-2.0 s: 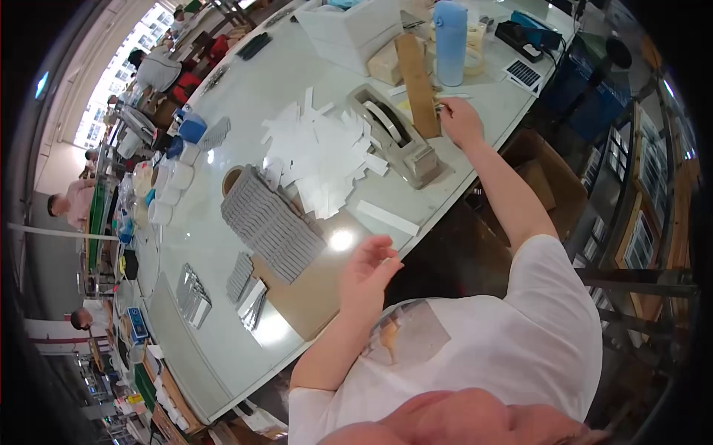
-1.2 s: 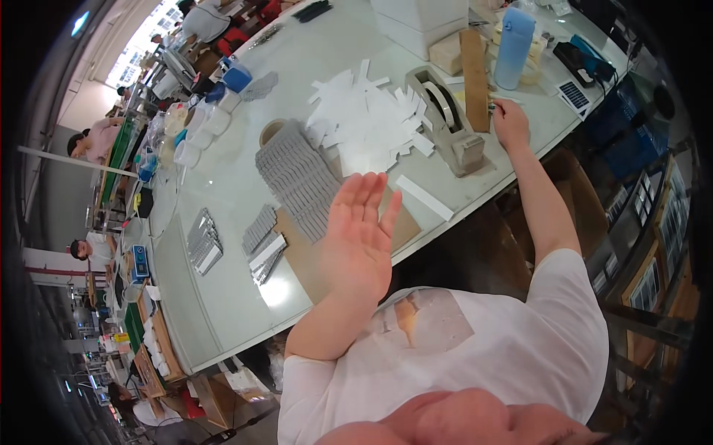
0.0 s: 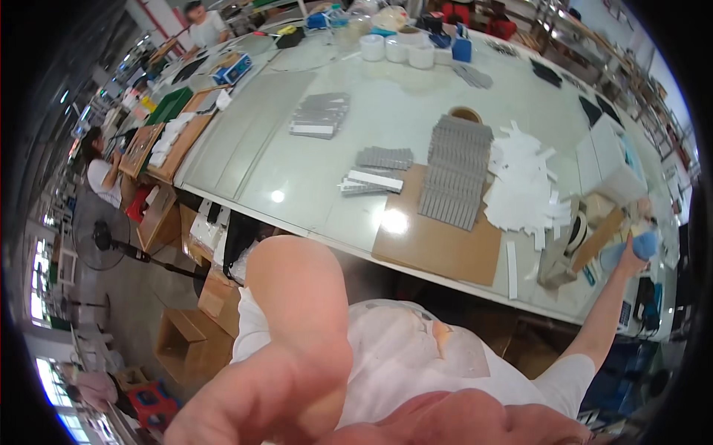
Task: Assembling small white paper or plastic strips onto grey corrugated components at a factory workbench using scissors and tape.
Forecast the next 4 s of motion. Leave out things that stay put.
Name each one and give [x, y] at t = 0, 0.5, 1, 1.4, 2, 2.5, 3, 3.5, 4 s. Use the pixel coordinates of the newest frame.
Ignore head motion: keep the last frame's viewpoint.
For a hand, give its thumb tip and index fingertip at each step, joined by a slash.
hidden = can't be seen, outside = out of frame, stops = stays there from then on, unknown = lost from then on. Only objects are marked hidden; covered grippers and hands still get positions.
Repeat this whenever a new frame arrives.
light blue flip-top bottle: [631, 250] [655, 272] [466, 289] [416, 295] [348, 318] [318, 340] [290, 344] [281, 348] [290, 348]
left hand: outside [444, 304]/[422, 292] [443, 327]/[458, 277] [418, 322]/[425, 277] [366, 268]/[391, 231] [357, 268]/[342, 231] [325, 244]/[286, 209] [301, 225]/[242, 215] [297, 219]/[231, 214]
right hand: [629, 233]/[646, 257] [655, 257]/[673, 273] [472, 300]/[504, 257] [420, 311]/[455, 253] [429, 307]/[430, 304] [434, 305]/[435, 302] stops

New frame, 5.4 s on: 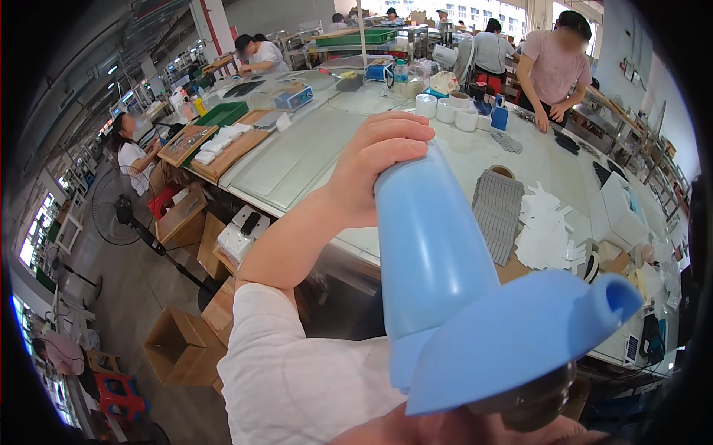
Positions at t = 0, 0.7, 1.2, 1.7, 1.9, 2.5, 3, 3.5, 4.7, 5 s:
light blue flip-top bottle: [439, 267] hidden hidden [438, 270] [433, 290] [478, 322] [509, 328] [622, 334] [634, 288] [634, 288]

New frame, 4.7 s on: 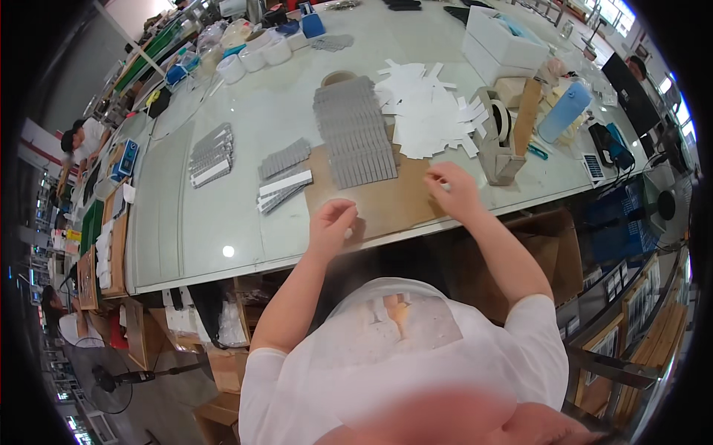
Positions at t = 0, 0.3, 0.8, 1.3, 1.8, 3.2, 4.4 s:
white paper strip: [457, 187] [457, 187] [457, 187] [453, 182] [444, 219] hidden hidden
grey segmented strip: hidden [364, 177] [364, 177] [380, 198] stops
left hand: [353, 213]/[353, 207] [353, 211]/[354, 206] [355, 213]/[357, 209] [381, 241]/[374, 217] [370, 253]/[365, 232] [364, 247]/[361, 232] [373, 248]/[372, 229]
right hand: [434, 179]/[433, 172] [402, 173]/[403, 171] [406, 175]/[406, 173] [463, 222]/[467, 203] [483, 211]/[478, 212] [382, 249]/[387, 245] [388, 243]/[389, 238]

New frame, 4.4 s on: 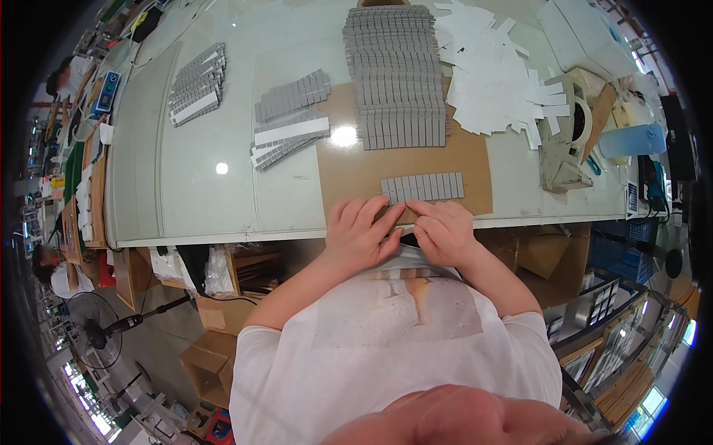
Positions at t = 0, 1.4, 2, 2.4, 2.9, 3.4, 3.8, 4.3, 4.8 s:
white paper strip: hidden hidden hidden hidden hidden hidden hidden [452, 204] [426, 185]
left hand: [397, 229]/[401, 207] [416, 232]/[421, 210] [416, 231]/[418, 207] [420, 235]/[424, 210] [440, 233]/[445, 203] [439, 232]/[440, 204] [439, 232]/[440, 204] [390, 230]/[394, 213] [392, 228]/[393, 210]
right hand: [417, 227]/[419, 224] [432, 225]/[436, 222] [432, 223]/[437, 221] [456, 219]/[460, 220] [459, 219]/[464, 219] unknown

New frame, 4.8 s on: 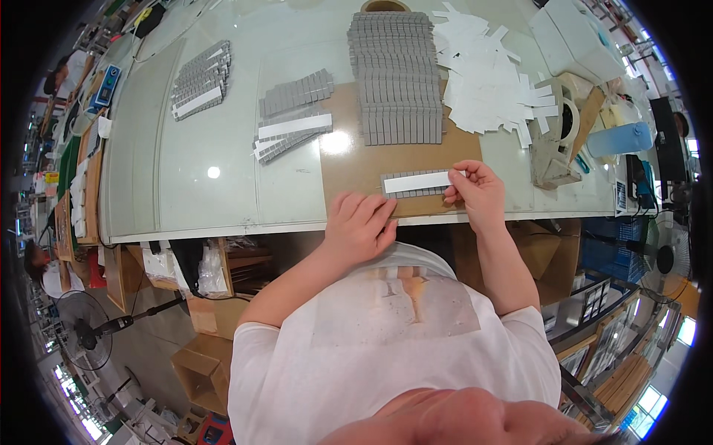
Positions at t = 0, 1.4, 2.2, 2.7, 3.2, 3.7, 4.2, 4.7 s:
left hand: [390, 221]/[392, 203] [410, 227]/[415, 205] [409, 224]/[414, 201] [409, 225]/[416, 202] [381, 224]/[390, 215] [380, 223]/[389, 213] [432, 228]/[442, 200] [434, 226]/[443, 196]
right hand: [451, 172]/[452, 167] [432, 211]/[430, 194] [429, 211]/[426, 194] [437, 211]/[433, 196] [567, 149]/[565, 149] [560, 214]/[558, 212] [451, 223]/[458, 219] [451, 220]/[457, 217]

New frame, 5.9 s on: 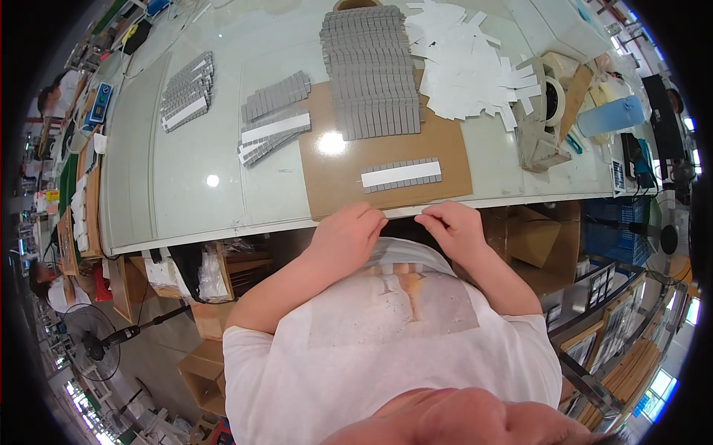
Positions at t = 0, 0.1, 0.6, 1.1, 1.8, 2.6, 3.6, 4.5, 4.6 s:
grey segmented strip: [401, 175] [401, 175] [401, 175] [401, 175] [402, 175] [400, 175] [401, 172] [425, 216] [419, 218]
left hand: [380, 231]/[380, 224] [380, 228]/[386, 218] [381, 222]/[394, 191] [378, 222]/[394, 191] [389, 187]/[384, 182] [385, 186]/[369, 183] [351, 219]/[342, 213] [396, 225]/[395, 193] [404, 224]/[408, 201]
right hand: [422, 221]/[422, 212] [424, 211]/[425, 206] [408, 210]/[410, 205] [408, 210]/[410, 205] [434, 176]/[438, 181] [409, 198]/[412, 176] [433, 198]/[444, 169] [434, 230]/[442, 224] [432, 236]/[440, 228]

